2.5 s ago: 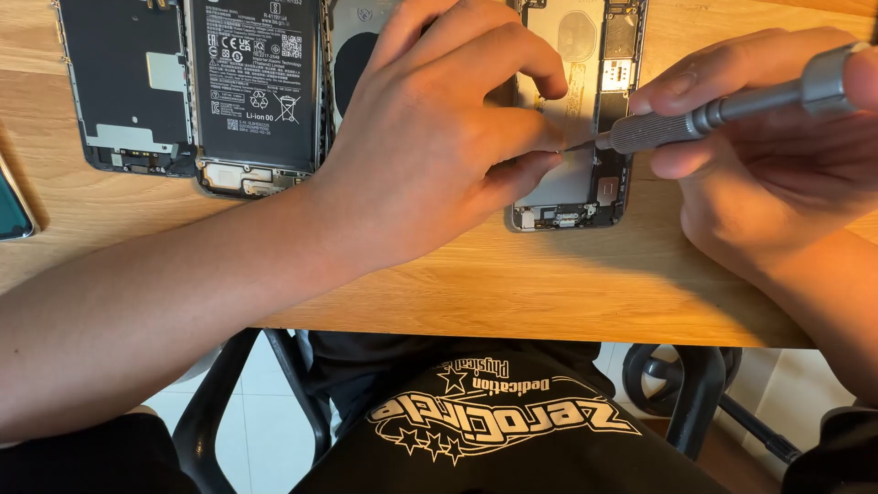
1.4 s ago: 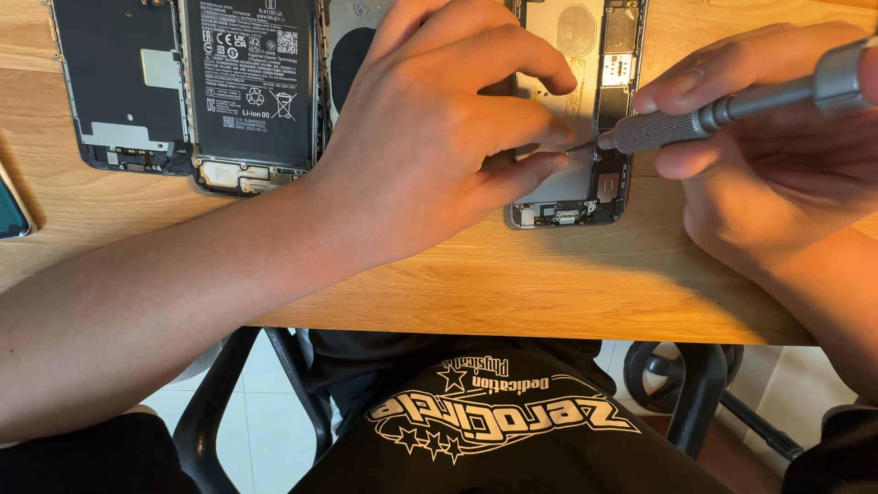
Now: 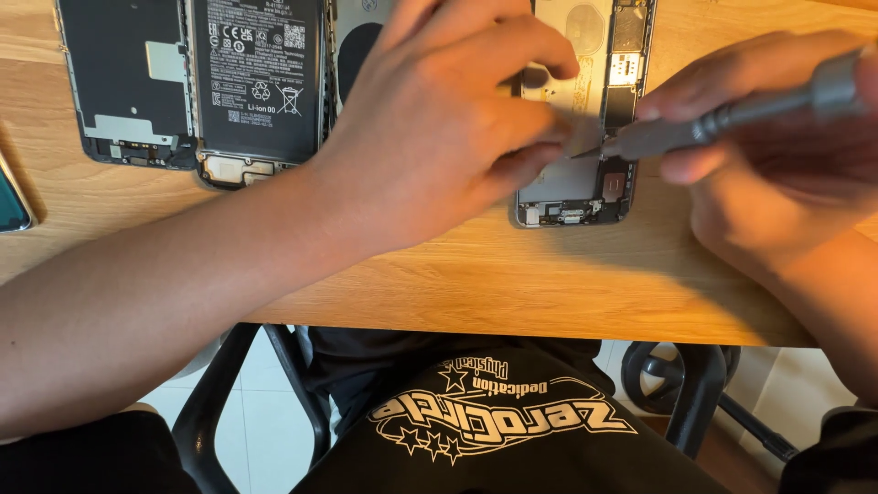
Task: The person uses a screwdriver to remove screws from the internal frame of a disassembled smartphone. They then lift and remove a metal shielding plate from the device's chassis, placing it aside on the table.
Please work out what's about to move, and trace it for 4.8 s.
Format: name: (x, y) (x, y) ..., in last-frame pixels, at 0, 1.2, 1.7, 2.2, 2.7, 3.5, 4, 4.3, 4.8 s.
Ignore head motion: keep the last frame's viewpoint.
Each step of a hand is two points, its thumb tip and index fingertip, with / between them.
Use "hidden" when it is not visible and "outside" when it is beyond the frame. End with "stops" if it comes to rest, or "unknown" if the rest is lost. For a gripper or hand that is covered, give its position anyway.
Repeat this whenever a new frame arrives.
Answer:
silver precision screwdriver: (722, 122) (728, 114) (700, 180) (655, 219) (655, 222) (764, 101) (738, 104) (738, 104) (703, 131)
left hand: (561, 159)/(545, 143) (572, 150)/(545, 152) (529, 173)/(514, 190) (517, 168)/(477, 210) (523, 169)/(473, 205) (514, 173)/(470, 206) (518, 173)/(473, 202) (518, 173)/(473, 202) (514, 175)/(485, 206)
right hand: (674, 133)/(724, 96) (678, 149)/(859, 55) (671, 208)/(809, 157) (711, 226)/(628, 201) (719, 233)/(628, 211) (723, 99)/(770, 57) (691, 123)/(846, 64) (693, 117)/(847, 64) (701, 186)/(780, 129)

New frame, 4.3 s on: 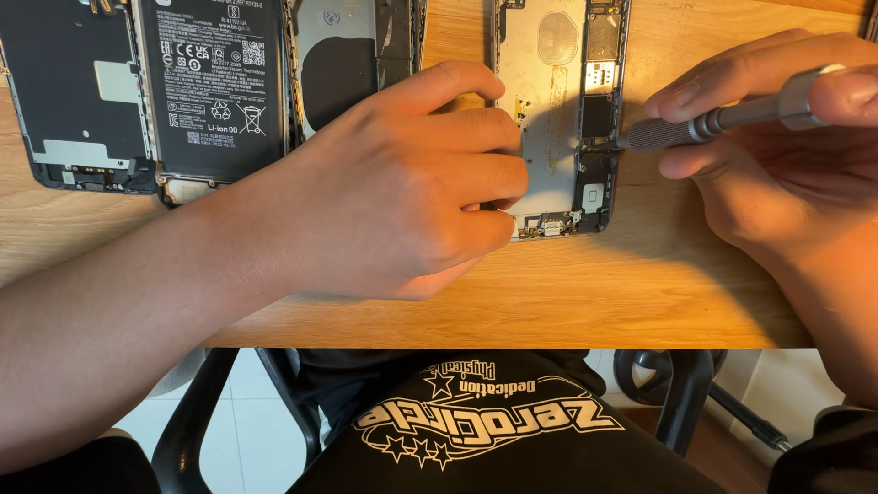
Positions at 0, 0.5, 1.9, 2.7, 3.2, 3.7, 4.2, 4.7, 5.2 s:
silver precision screwdriver: (716, 122) (681, 149) (685, 143) (619, 59) (681, 51) (688, 61) (696, 63) (704, 62) (707, 62)
left hand: (497, 194)/(453, 225) (494, 196)/(465, 228) (493, 188)/(458, 226) (470, 87)/(486, 101) (541, 132)/(516, 118) (547, 123)/(531, 125) (549, 123)/(534, 133) (550, 125)/(540, 135) (556, 128)/(543, 139)
right hand: (672, 132)/(821, 89) (682, 199)/(756, 157) (628, 152)/(782, 110) (575, 91)/outside (617, 107)/outside (615, 111)/outside (618, 116)/outside (623, 113)/outside (631, 123)/outside

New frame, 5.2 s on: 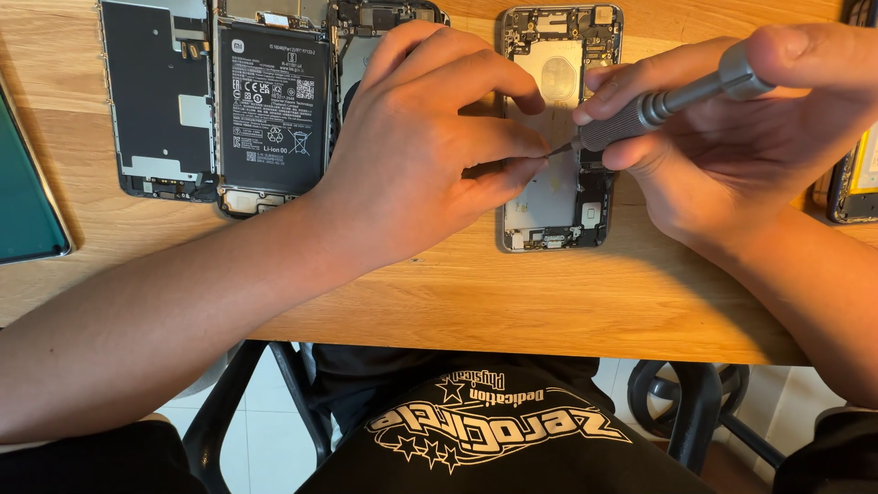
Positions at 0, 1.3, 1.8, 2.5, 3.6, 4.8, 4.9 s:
silver precision screwdriver: (661, 106) (718, 32) (709, 7) (644, 42) (612, 91) (624, 69) (625, 77)
open silver phone chassis with empty battery bay: (557, 130) (562, 132) (565, 164) (574, 197) stops
left hand: (553, 154)/(541, 162) (528, 190)/outside (538, 223)/(531, 35) (521, 242)/(538, 68) (501, 251)/(543, 106) (510, 244)/(541, 106) (519, 248)/(539, 105)
right hand: (611, 150)/(766, 65) (665, 83)/outside (660, 40)/outside (602, 71)/(723, 3) (570, 119)/(667, 59) (587, 81)/(709, 29) (592, 82)/(706, 41)

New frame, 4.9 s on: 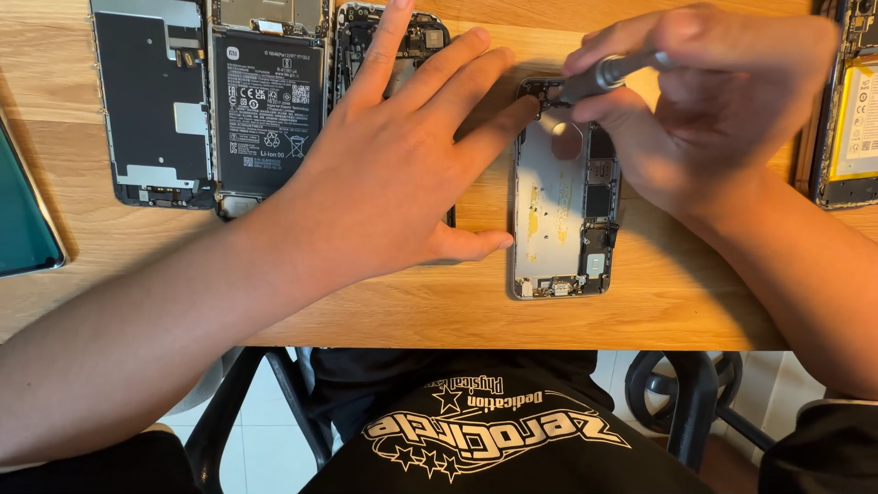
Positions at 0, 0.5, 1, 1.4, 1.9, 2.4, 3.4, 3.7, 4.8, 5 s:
silver precision screwdriver: (610, 71) (594, 179) (621, 172) (631, 163) (643, 160) (642, 166) (685, 152) (680, 155) (764, 111) (762, 64)
left hand: (514, 242)/(528, 102) (524, 225)/(510, 173) (529, 221)/(536, 204) (534, 217)/(524, 222) (541, 221)/(535, 220) (545, 218)/(541, 220) (553, 221)/(551, 205) (552, 212)/(544, 212) (522, 210)/(511, 210) (518, 208)/(485, 229)
right hand: (579, 79)/(684, 34) (590, 226)/(621, 155) (597, 201)/(701, 112) (602, 195)/(685, 94) (613, 194)/(689, 91) (610, 193)/(718, 102) (650, 188)/(785, 82) (646, 190)/(777, 92) (723, 144)/(730, 99) (698, 78)/(726, 87)

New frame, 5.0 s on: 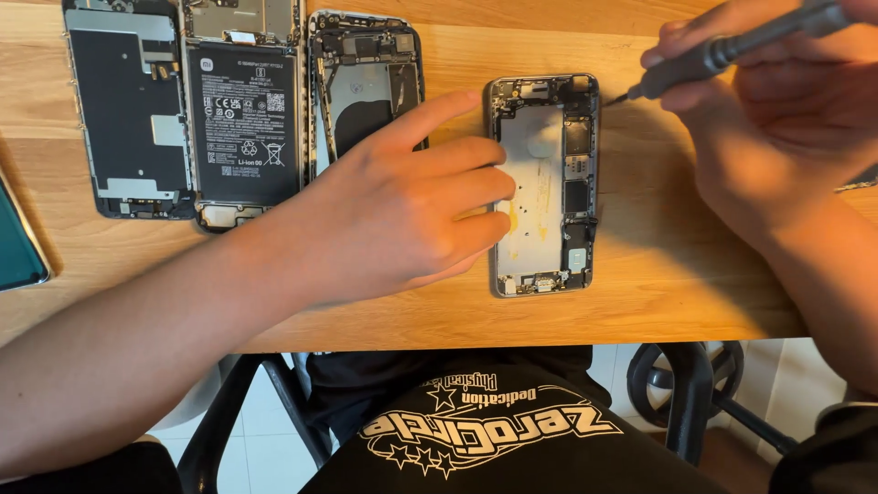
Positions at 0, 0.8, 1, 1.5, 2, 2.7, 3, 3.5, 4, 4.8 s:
silver precision screwdriver: (723, 54) (685, 50) (682, 53) (666, 63) (664, 75) (666, 64) (646, 128) (575, 177) (599, 181) (607, 183)
left hand: (491, 205)/(460, 227) (486, 177)/(463, 220) (488, 178)/(468, 217) (486, 172)/(464, 219) (485, 169)/(463, 218) (488, 186)/(459, 226) (494, 214)/(471, 225) (505, 206)/(484, 212) (510, 230)/(504, 224) (517, 223)/(515, 223)
right hand: (664, 69)/(690, 78) (640, 63)/(755, 13) (638, 68)/(756, 8) (666, 106)/(746, 28) (623, 128)/(739, 54) (637, 78)/(735, 33) (617, 148)/(714, 78) (568, 207)/(608, 140) (585, 210)/(665, 119) (579, 208)/(665, 123)

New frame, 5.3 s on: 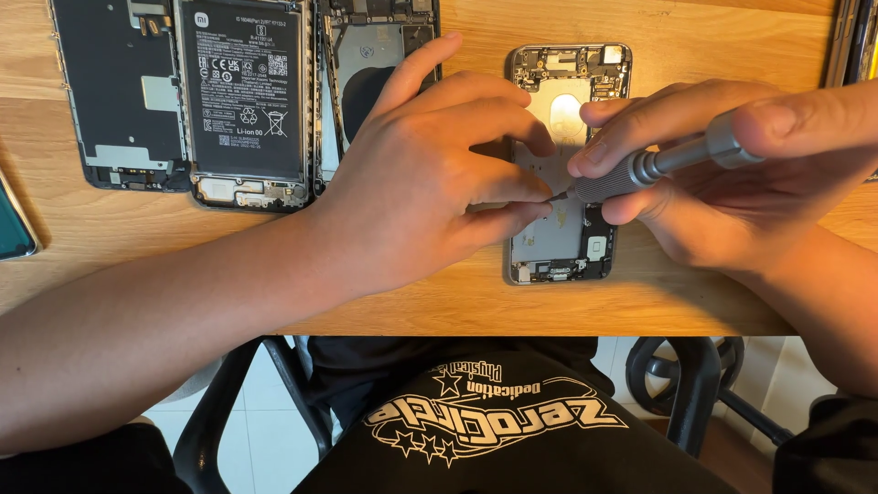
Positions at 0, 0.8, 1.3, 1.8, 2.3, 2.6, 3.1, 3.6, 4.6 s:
silver precision screwdriver: (649, 166) (761, 71) (746, 82) (721, 97) (701, 119) (705, 101) (704, 92) (719, 66) (691, 74)
open silver phone chassis with empty battery bay: (564, 166) (564, 166) (564, 166) (553, 129) (549, 115) stops
left hand: (542, 209)/(545, 205) (518, 270)/(516, 236) (539, 247)/(486, 242) (522, 222)/(483, 211) (515, 220)/(491, 193) (512, 221)/(491, 194) (508, 228)/(490, 195) (521, 222)/(495, 200) (523, 214)/(497, 201)
right hand: (618, 195)/(748, 99) (697, 92)/(708, 74) (695, 114)/outside (669, 130)/(828, 35) (668, 136)/(799, 67) (659, 139)/(788, 40) (664, 133)/(792, 20) (663, 88)/(810, 2) (645, 84)/(789, 21)

